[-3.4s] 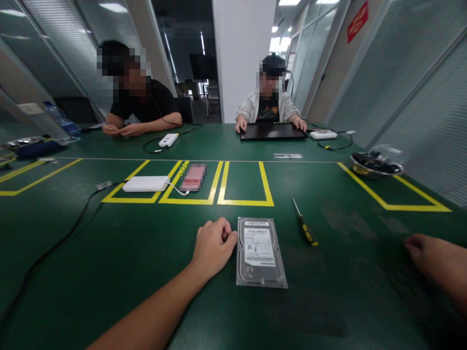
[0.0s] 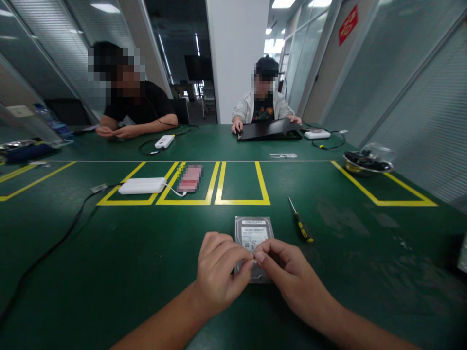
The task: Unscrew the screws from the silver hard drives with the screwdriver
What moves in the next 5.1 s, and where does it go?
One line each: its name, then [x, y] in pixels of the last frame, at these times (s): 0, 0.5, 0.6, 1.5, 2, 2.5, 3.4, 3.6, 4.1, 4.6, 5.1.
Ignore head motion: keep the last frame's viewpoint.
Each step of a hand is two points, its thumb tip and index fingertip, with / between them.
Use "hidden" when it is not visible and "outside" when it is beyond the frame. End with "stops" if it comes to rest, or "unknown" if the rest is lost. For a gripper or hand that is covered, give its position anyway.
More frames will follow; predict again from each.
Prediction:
black and yellow screwdriver: [300, 225] [300, 225] [300, 225] [300, 225] [300, 225] [300, 225] [300, 220] [299, 217] [306, 215] [316, 213] [314, 213]
left hand: [249, 258]/[251, 261] [255, 264]/[259, 269] [256, 265]/[260, 270] [278, 279]/[275, 280] [286, 276]/[280, 277] [289, 276]/[284, 281] [280, 285]/[283, 280] stops
right hand: [255, 251]/[258, 267] [285, 240]/[284, 249] [286, 241]/[284, 248] [289, 246]/[284, 247] [290, 245]/[285, 246] [292, 244]/[287, 246] [296, 231]/[293, 220] [296, 229]/[292, 217] [302, 222]/[297, 215] [303, 222]/[311, 206] [310, 224]/[312, 201]

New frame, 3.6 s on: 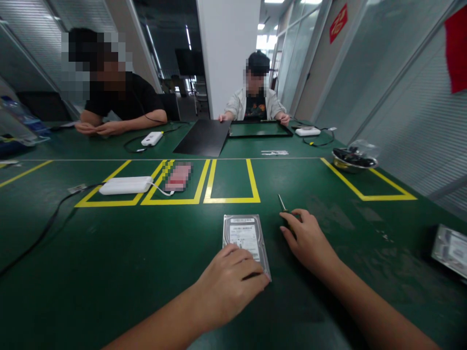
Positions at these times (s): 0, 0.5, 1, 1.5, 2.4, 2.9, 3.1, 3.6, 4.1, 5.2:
black and yellow screwdriver: [287, 214] [294, 211] [302, 209] [300, 210] [308, 228] [296, 235] [296, 235] [296, 237] [298, 253] [298, 259]
right hand: [285, 226]/[281, 214] [290, 219]/[285, 211] [290, 218]/[298, 202] [295, 221]/[298, 197] [306, 225]/[319, 199] [293, 235]/[300, 209] [292, 235]/[299, 209] [291, 240]/[298, 211] [298, 263]/[304, 233] [300, 270]/[308, 241]

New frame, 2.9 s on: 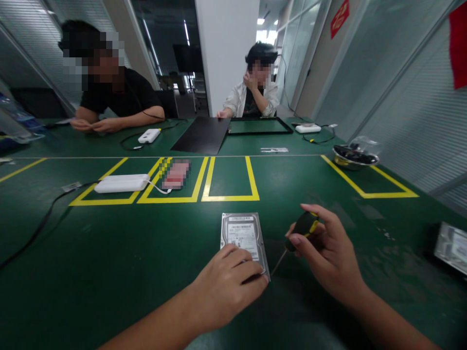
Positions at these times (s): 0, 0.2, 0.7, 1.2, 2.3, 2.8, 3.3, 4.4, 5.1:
black and yellow screwdriver: [297, 234] [297, 234] [297, 237] [299, 254] [299, 261] [299, 261] [298, 256] stops
right hand: [294, 234]/[301, 207] [293, 235]/[300, 207] [292, 239]/[299, 209] [299, 264]/[306, 232] [301, 271]/[310, 242] [301, 271]/[303, 242] [305, 262]/[308, 230] stops

